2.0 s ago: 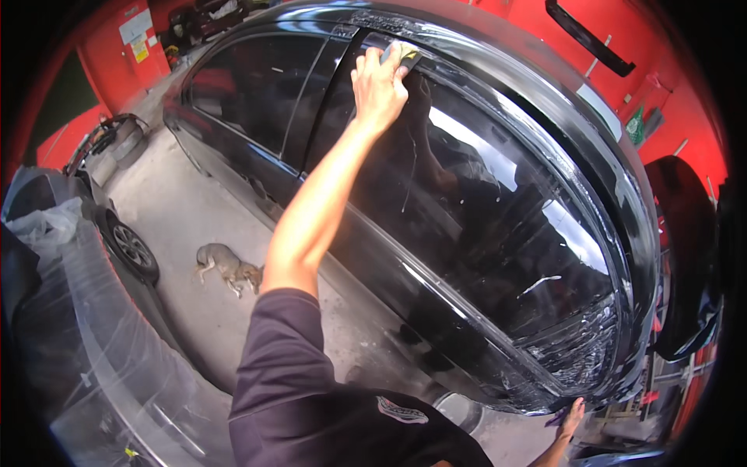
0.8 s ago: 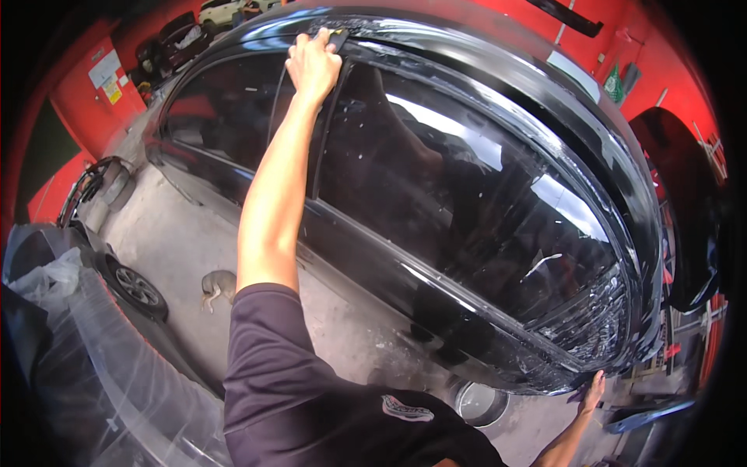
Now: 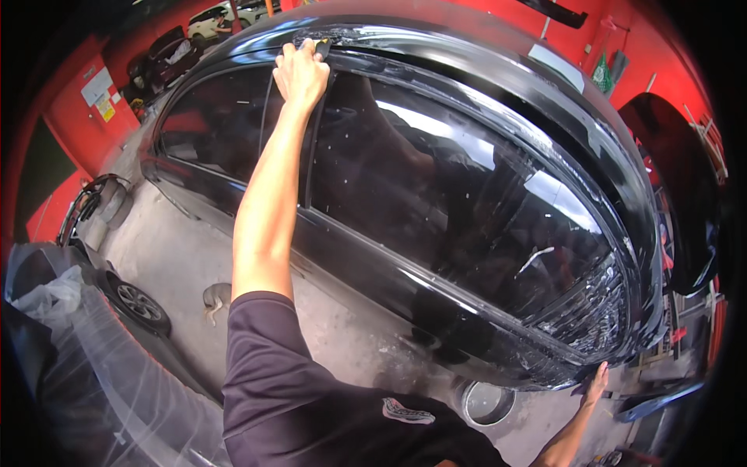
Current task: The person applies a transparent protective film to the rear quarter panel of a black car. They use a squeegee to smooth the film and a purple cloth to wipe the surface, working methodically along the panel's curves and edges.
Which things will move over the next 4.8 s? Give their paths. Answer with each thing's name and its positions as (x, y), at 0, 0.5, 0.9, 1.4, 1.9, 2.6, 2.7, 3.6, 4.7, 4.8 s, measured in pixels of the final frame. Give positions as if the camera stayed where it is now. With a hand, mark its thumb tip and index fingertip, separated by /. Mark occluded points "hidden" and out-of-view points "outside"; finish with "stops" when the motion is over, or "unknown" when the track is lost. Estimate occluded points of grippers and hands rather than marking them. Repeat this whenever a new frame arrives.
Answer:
yellow and black sanding block with sandpaper: (317, 48) (343, 54) (356, 55) (418, 70) (399, 61) (366, 58) (362, 55) (318, 53) stops
left hand: (321, 56)/(316, 46) (348, 65)/(347, 50) (364, 71)/(361, 53) (401, 79)/(405, 61) (380, 73)/(383, 54) (356, 63)/(351, 50) (350, 63)/(347, 47) (331, 65)/(326, 49) (328, 59)/(320, 41) (332, 60)/(323, 40)

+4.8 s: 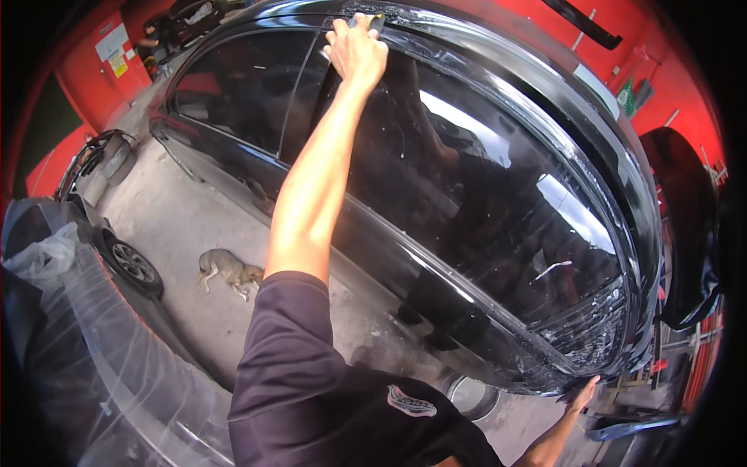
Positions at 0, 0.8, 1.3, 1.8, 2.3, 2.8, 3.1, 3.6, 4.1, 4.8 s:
yellow and black sanding block with sandpaper: (370, 25) (380, 25) (490, 80) (528, 111) (512, 102) (432, 50) (459, 67) (403, 37) (376, 23) (381, 24)
left hand: (378, 34)/(371, 12) (394, 43)/(399, 24) (466, 84)/(482, 66) (505, 113)/(526, 97) (481, 104)/(501, 84) (426, 72)/(439, 45) (448, 84)/(463, 56) (400, 55)/(404, 29) (379, 33)/(378, 17) (390, 37)/(394, 18)

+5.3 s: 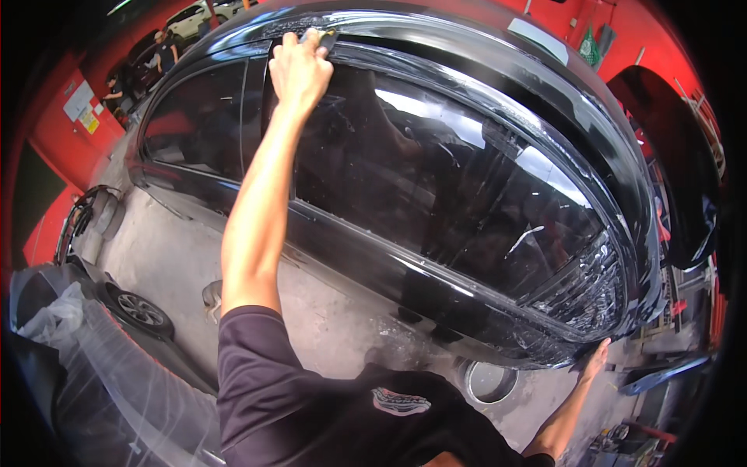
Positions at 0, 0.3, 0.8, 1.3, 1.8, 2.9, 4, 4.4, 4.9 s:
yellow and black sanding block with sandpaper: (323, 40) (429, 53) (393, 40) (362, 45) (320, 45) (299, 39) (526, 124) (482, 80) (505, 96)
left hand: (334, 47)/(333, 29) (416, 70)/(426, 49) (404, 61)/(410, 41) (367, 61)/(369, 36) (332, 60)/(328, 39) (309, 48)/(307, 32) (488, 130)/(516, 103) (458, 90)/(470, 68) (473, 98)/(489, 78)

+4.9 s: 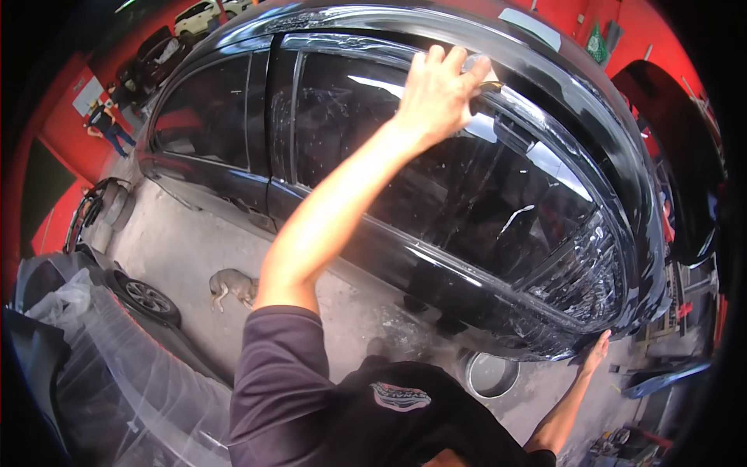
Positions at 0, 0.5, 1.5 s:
yellow and black sanding block with sandpaper: (482, 77) (478, 68) (365, 35)
left hand: (451, 81)/(465, 61) (456, 77)/(471, 55) (382, 56)/(382, 32)

